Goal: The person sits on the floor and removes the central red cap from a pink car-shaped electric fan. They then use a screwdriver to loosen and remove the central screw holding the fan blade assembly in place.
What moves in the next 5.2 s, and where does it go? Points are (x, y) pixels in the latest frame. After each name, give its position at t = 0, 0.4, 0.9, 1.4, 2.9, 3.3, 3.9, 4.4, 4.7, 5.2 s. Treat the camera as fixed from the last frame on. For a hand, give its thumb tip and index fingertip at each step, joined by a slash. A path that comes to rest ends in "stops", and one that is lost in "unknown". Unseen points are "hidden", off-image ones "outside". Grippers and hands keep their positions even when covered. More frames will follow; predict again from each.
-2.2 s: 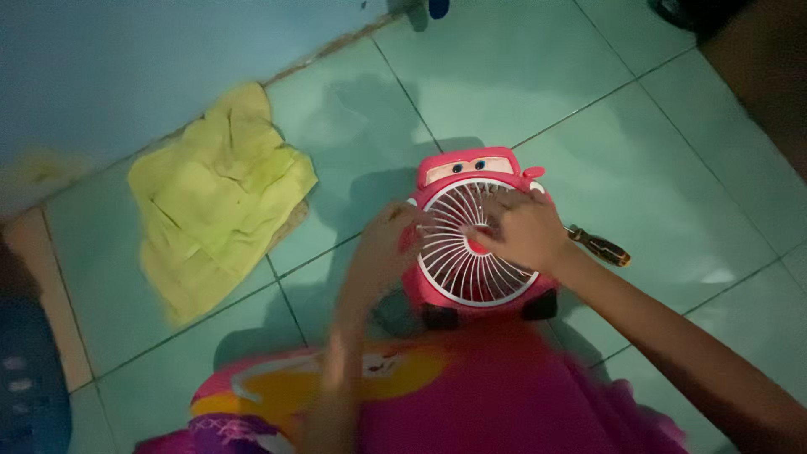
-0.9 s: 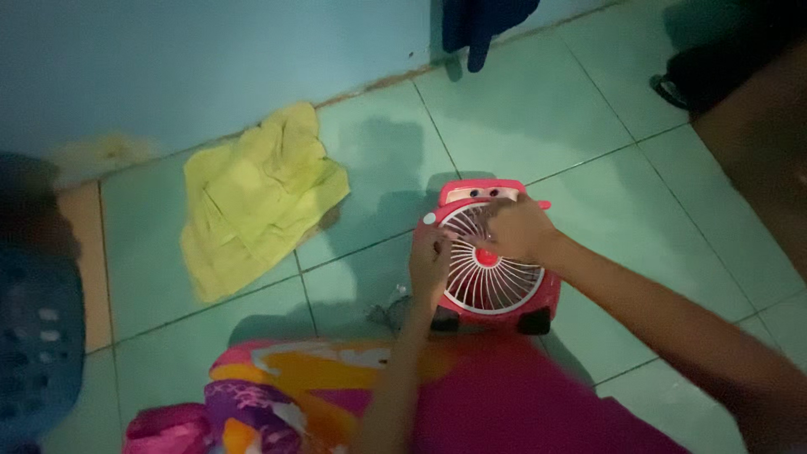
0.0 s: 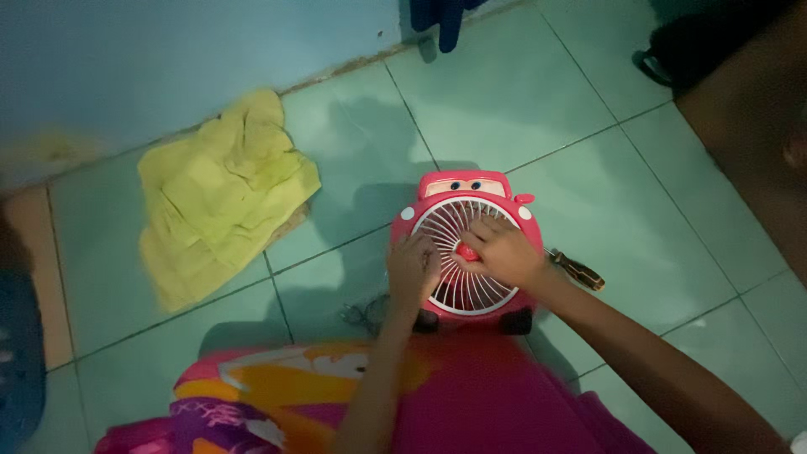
left hand: (433, 252)/(431, 253) (442, 255)/(437, 253) (440, 241)/(440, 243) (438, 243)/(436, 238) (447, 249)/(441, 246) (443, 249)/(440, 246) (450, 251)/(444, 246) (440, 238)/(435, 231) (433, 235)/(428, 230) (430, 248)/(408, 223)
right hand: (457, 260)/(469, 241) (459, 261)/(470, 242) (462, 249)/(479, 223) (458, 256)/(476, 234) (459, 262)/(479, 240) (465, 269)/(478, 241) (453, 258)/(475, 237) (457, 256)/(471, 239) (458, 263)/(471, 239) (463, 274)/(479, 243)

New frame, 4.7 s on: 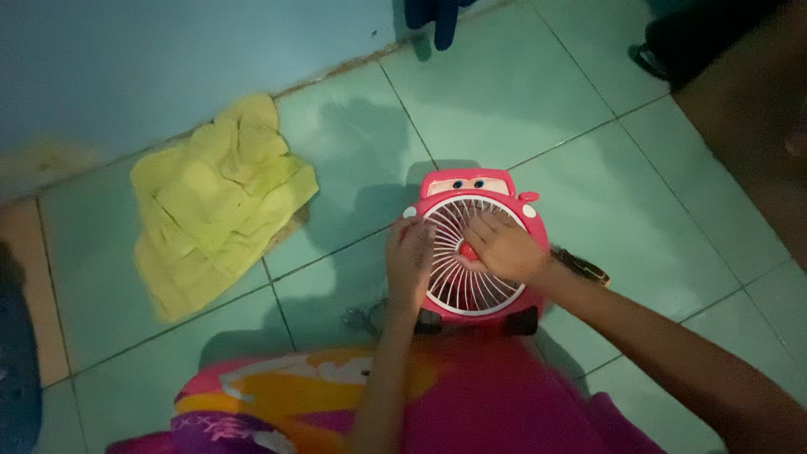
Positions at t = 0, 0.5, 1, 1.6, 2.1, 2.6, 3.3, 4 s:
left hand: (433, 232)/(428, 227) (431, 245)/(407, 220) (423, 277)/(398, 260) (418, 238)/(408, 218) (412, 252)/(394, 228) (415, 261)/(385, 249) (414, 237)/(399, 224) (416, 258)/(398, 247)

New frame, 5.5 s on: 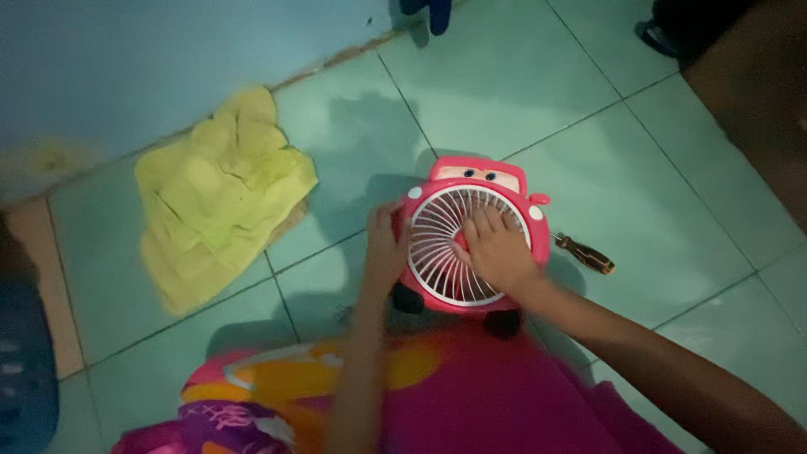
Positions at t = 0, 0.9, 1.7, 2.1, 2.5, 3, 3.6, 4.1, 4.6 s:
right hand: (452, 243)/(471, 218) (467, 245)/(475, 219) (465, 252)/(472, 232) (469, 250)/(471, 233) (466, 253)/(470, 237) (464, 252)/(470, 234) (463, 253)/(469, 239) (465, 253)/(470, 234) (469, 255)/(469, 237)

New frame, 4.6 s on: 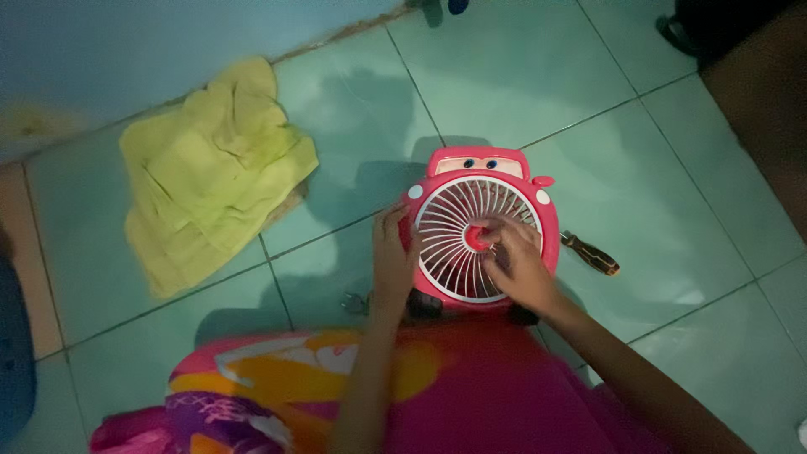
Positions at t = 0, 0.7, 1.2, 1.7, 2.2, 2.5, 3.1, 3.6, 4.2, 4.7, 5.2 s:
left hand: (415, 227)/(404, 208) (415, 232)/(394, 221) (418, 232)/(398, 208) (420, 229)/(401, 212) (427, 229)/(407, 234) (481, 259)/(489, 232) (477, 260)/(484, 233) (477, 261)/(479, 235) (471, 257)/(478, 234) (471, 258)/(482, 234) (471, 259)/(485, 232)
right hand: (483, 257)/(483, 239) (472, 247)/(490, 225) (479, 259)/(491, 219) (492, 254)/(482, 230) (498, 251)/(474, 227) (497, 249)/(476, 226) (482, 256)/(486, 224) (485, 261)/(479, 222) (480, 255)/(485, 212) stops

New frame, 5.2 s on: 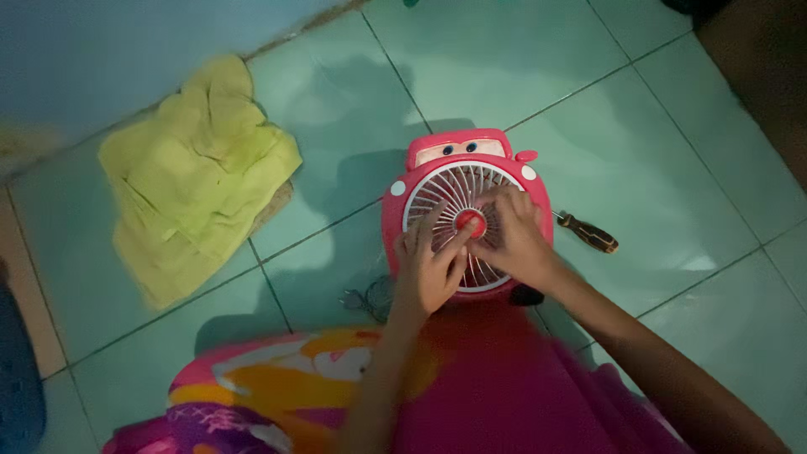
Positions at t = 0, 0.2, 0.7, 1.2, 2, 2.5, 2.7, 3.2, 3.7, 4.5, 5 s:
round red cap: (470, 223) (470, 220) (471, 221) (472, 223) (475, 225) (469, 230) (474, 230) (469, 229) (472, 229) (484, 210) (494, 226)
left hand: (463, 250)/(474, 222) (462, 254)/(473, 220) (461, 259)/(472, 222) (462, 257)/(476, 224) (470, 242)/(466, 221) (476, 234)/(464, 218) (475, 230)/(459, 220) (481, 224)/(462, 218) (477, 237)/(444, 210) (452, 235)/(442, 209) (464, 250)/(475, 229)
right hand: (468, 248)/(476, 201) (470, 242)/(481, 205) (470, 241)/(476, 206) (473, 244)/(471, 206) (476, 247)/(474, 213) (482, 245)/(478, 222) (487, 246)/(478, 220) (483, 247)/(483, 214) (478, 248)/(464, 225) (492, 199)/(482, 194) (504, 228)/(497, 212)

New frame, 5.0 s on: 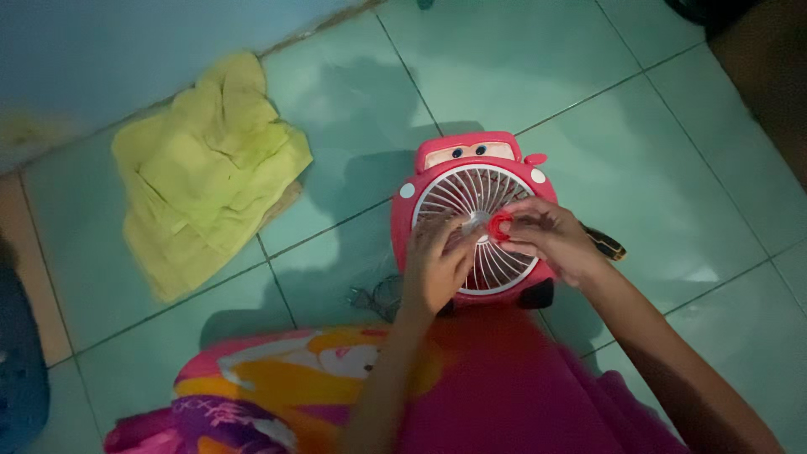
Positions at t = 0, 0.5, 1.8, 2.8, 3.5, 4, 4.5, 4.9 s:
round red cap: (501, 226) (509, 235) (516, 252) (567, 238) (598, 205) (585, 203) stops
black and orange screwdriver: (600, 241) (600, 241) (600, 241) (600, 241) (600, 241) (610, 226) (649, 236) (645, 221)
left hand: (470, 249)/(482, 227) (509, 264)/(498, 223) (497, 271)/(512, 253) (457, 251)/(434, 256) (457, 245)/(445, 242) (448, 242)/(439, 238) (436, 239)/(439, 225) (434, 248)/(428, 266)
right hand: (511, 227)/(504, 212) (522, 243)/(513, 224) (529, 253)/(516, 243) (562, 250)/(557, 230) (584, 216)/(600, 194) (579, 232)/(612, 205) (624, 256)/(631, 242) (638, 207)/(635, 213)

